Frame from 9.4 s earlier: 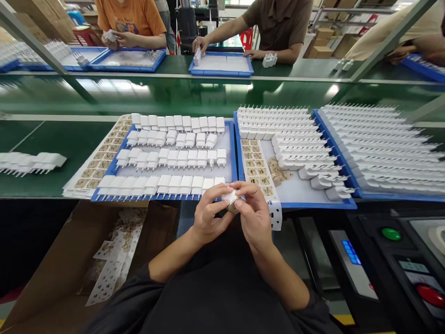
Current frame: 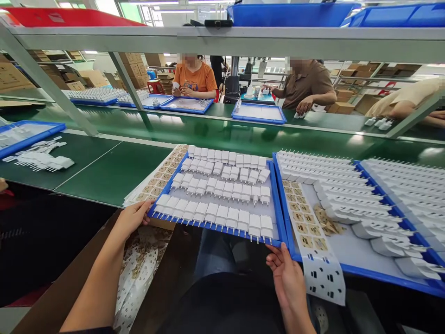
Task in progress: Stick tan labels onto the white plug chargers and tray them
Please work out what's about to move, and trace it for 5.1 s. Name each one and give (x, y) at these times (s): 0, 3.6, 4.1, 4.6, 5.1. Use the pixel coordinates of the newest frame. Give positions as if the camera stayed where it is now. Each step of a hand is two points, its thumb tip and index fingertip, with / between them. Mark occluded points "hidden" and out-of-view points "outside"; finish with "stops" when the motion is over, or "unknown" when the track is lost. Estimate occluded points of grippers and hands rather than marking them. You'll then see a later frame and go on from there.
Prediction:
blue tray of flat-lying chargers: (221, 193) (138, 180) (113, 175) (105, 177) (101, 172)
left hand: (152, 201)/(155, 204) (44, 202)/(50, 204) (19, 196)/(28, 195) (5, 196)/(21, 198) outside/(20, 199)
right hand: (280, 242)/(274, 245) (189, 197)/(192, 196) (153, 182)/(155, 183) (143, 184)/(144, 184) (134, 180)/(136, 180)

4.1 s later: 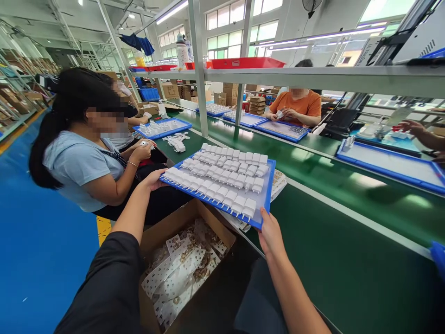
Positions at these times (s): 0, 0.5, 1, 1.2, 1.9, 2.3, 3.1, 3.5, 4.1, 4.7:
blue tray of flat-lying chargers: (224, 181) (216, 179) (214, 173) (212, 169) (207, 165) stops
stack of tan label sheets: (277, 184) (277, 184) (277, 184) (277, 184) (277, 184) (277, 184) (277, 206) (271, 201) (285, 216) (346, 260)
left hand: (171, 169)/(173, 170) (164, 165)/(167, 169) (151, 166)/(166, 169) (156, 167)/(167, 168) (199, 183)/(196, 177) (201, 190)/(198, 182) (244, 194)/(242, 184) (258, 197)/(247, 185) (279, 211)/(264, 198) (331, 234)/(313, 224)
right hand: (258, 206)/(256, 206) (245, 201)/(243, 200) (235, 192)/(234, 191) (232, 188)/(231, 188) (217, 186)/(220, 182) (210, 216)/(218, 204) (248, 288)/(240, 278) (266, 309)/(254, 295) (270, 317)/(259, 302) outside

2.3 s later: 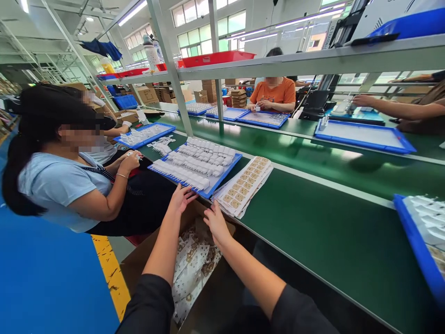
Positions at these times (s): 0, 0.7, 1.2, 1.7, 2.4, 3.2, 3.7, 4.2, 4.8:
stack of tan label sheets: (243, 186) (253, 186) (253, 184) (266, 195) (321, 221) (318, 221) (318, 221) (328, 223) (336, 223)
left hand: (192, 188)/(188, 181) (234, 184)/(231, 175) (248, 185)/(237, 176) (268, 194)/(253, 185) (313, 204)/(298, 199) (285, 197)/(284, 195) (288, 196)/(284, 195) (322, 229)/(305, 206) (370, 278)/(363, 268)
right hand: (205, 210)/(211, 198) (247, 266)/(240, 259) (265, 279)/(255, 271) (270, 285)/(260, 276) outside unknown

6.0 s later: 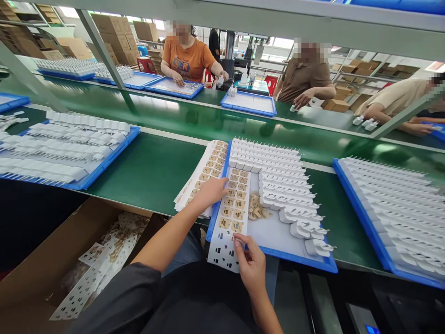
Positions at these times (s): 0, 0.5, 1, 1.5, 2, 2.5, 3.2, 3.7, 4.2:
blue tray of upright chargers: (270, 202) (255, 191) stops
partly used label strip: (232, 216) (225, 219) (222, 214) (227, 204) (228, 203) (228, 204) (222, 203) stops
white plug charger: hidden hidden hidden hidden hidden hidden hidden (248, 197) (227, 218)
small tan label: hidden hidden hidden (225, 224) (225, 221) (225, 221) (235, 231) (244, 227) (225, 239)
left hand: (224, 189)/(227, 180) (198, 198)/(201, 200) (219, 228)/(221, 220) (226, 220)/(225, 220) (226, 212)/(223, 207) (224, 208)/(218, 189) (244, 201)/(244, 189) (251, 203)/(244, 191) (223, 228)/(228, 208)
right hand: (237, 241)/(232, 237) (231, 241)/(227, 234) (235, 242)/(236, 227) (231, 221)/(229, 218) (233, 220)/(231, 217) (232, 218)/(230, 217) (243, 232)/(242, 231) (252, 228)/(252, 228) (232, 233)/(233, 236)

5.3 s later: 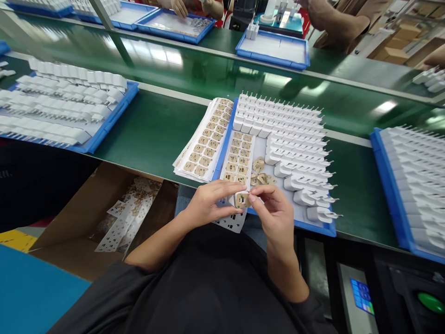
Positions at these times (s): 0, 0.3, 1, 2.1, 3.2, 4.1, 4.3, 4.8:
partly used label strip: (236, 174) (236, 174) (236, 174) (236, 174) (236, 174) (239, 181) (241, 179) (243, 182)
white plug charger: (241, 199) (239, 199) (244, 197) (233, 188) (148, 83) (157, 88) stops
small tan label: (242, 199) (240, 200) (239, 201) (253, 224) (268, 190) hidden hidden hidden
left hand: (243, 213)/(249, 189) (242, 212)/(248, 189) (245, 208)/(249, 191) (236, 200)/(236, 181) (160, 90)/(148, 85) (243, 186)/(253, 181) (248, 182)/(260, 178) (254, 181)/(258, 183)
right hand: (251, 195)/(252, 196) (247, 195)/(249, 196) (247, 194)/(248, 191) (260, 206)/(258, 206) unknown

